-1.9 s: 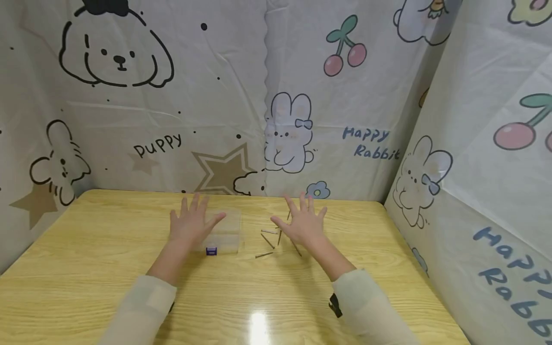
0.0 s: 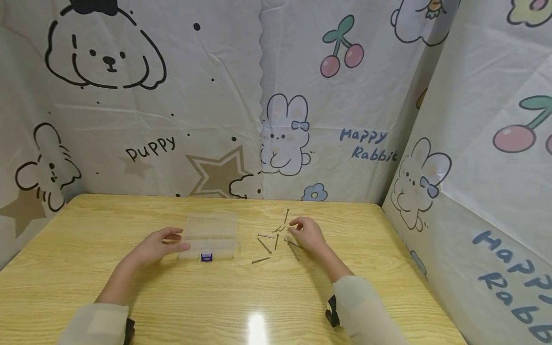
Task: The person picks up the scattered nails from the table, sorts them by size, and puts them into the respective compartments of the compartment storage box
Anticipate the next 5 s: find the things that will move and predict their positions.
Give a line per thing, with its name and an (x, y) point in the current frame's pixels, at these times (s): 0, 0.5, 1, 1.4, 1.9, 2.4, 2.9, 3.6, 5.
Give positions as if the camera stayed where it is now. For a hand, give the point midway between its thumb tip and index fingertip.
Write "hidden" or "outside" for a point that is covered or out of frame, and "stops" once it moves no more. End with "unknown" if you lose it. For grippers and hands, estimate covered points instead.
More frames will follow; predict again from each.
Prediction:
small silver nail: (281, 229) (281, 229) (281, 229) (282, 232) (283, 232) (285, 230) (279, 229) (266, 231) (229, 235)
right hand: (288, 225) (285, 228) (282, 228) (286, 231) (289, 231) (289, 230) (283, 229) (269, 230) (234, 233)

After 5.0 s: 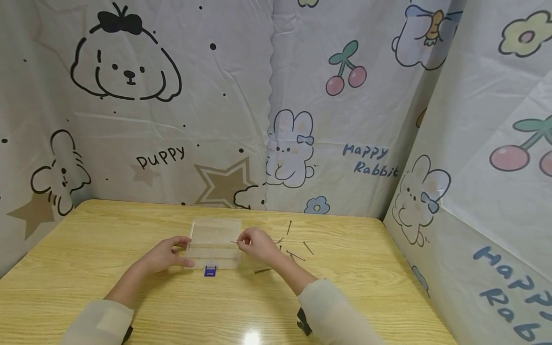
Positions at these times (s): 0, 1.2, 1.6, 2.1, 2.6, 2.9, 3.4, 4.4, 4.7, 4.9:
small silver nail: (234, 242) (206, 247) (206, 244) (205, 246) (205, 251) stops
right hand: (239, 241) (213, 246) (213, 245) (212, 244) (214, 242) (219, 239) (242, 231) (277, 233) (281, 234) (283, 235)

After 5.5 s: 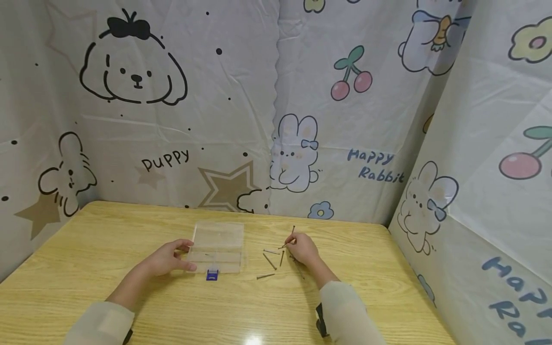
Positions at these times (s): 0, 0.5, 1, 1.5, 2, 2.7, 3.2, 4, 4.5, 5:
small silver nail: (285, 244) (286, 245) (287, 246) (287, 247) (282, 248) (269, 246) (254, 244) (225, 246) (213, 246) (209, 248)
right hand: (286, 242) (288, 243) (289, 244) (290, 247) (288, 248) (274, 247) (258, 245) (231, 248) (221, 249) (217, 252)

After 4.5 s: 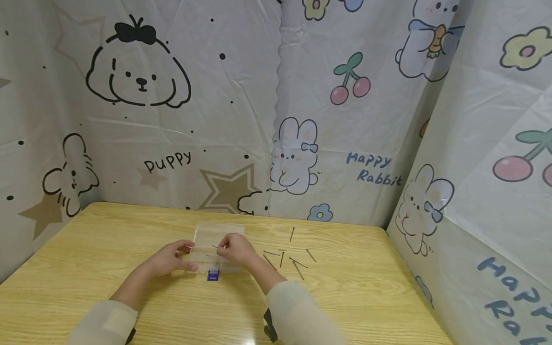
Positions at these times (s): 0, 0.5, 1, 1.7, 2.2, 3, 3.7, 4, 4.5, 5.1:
right hand: (222, 249) (218, 252) (218, 250) (218, 247) (229, 246) (248, 242) (269, 241) (278, 241) (288, 246) (286, 248)

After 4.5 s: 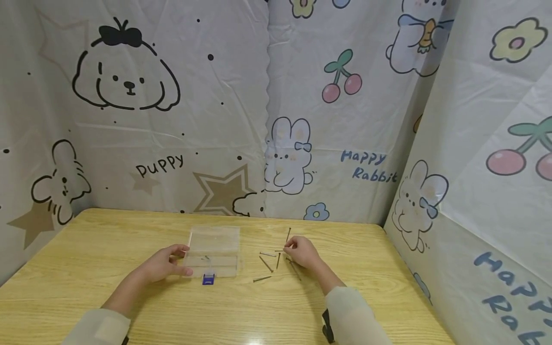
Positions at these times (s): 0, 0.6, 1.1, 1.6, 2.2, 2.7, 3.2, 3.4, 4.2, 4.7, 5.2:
small silver nail: (279, 251) (279, 251) (278, 251) (277, 249) (264, 246) (252, 246) (237, 246) (231, 246) (210, 252) (201, 253) (199, 253)
right hand: (284, 247) (282, 249) (283, 250) (282, 248) (268, 246) (256, 245) (242, 245) (237, 246) (216, 253) (209, 253) (207, 255)

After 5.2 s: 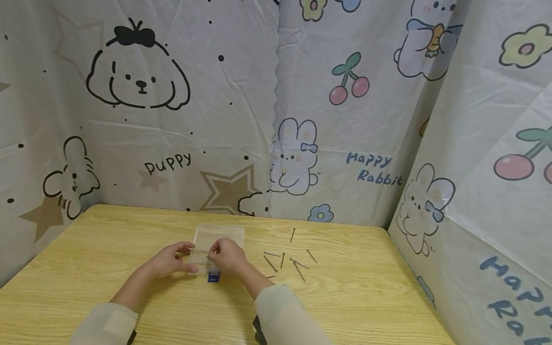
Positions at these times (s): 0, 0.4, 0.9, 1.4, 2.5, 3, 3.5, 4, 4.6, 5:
right hand: (213, 253) (212, 253) (212, 251) (226, 246) (272, 242) (287, 244) (304, 247) (317, 255) stops

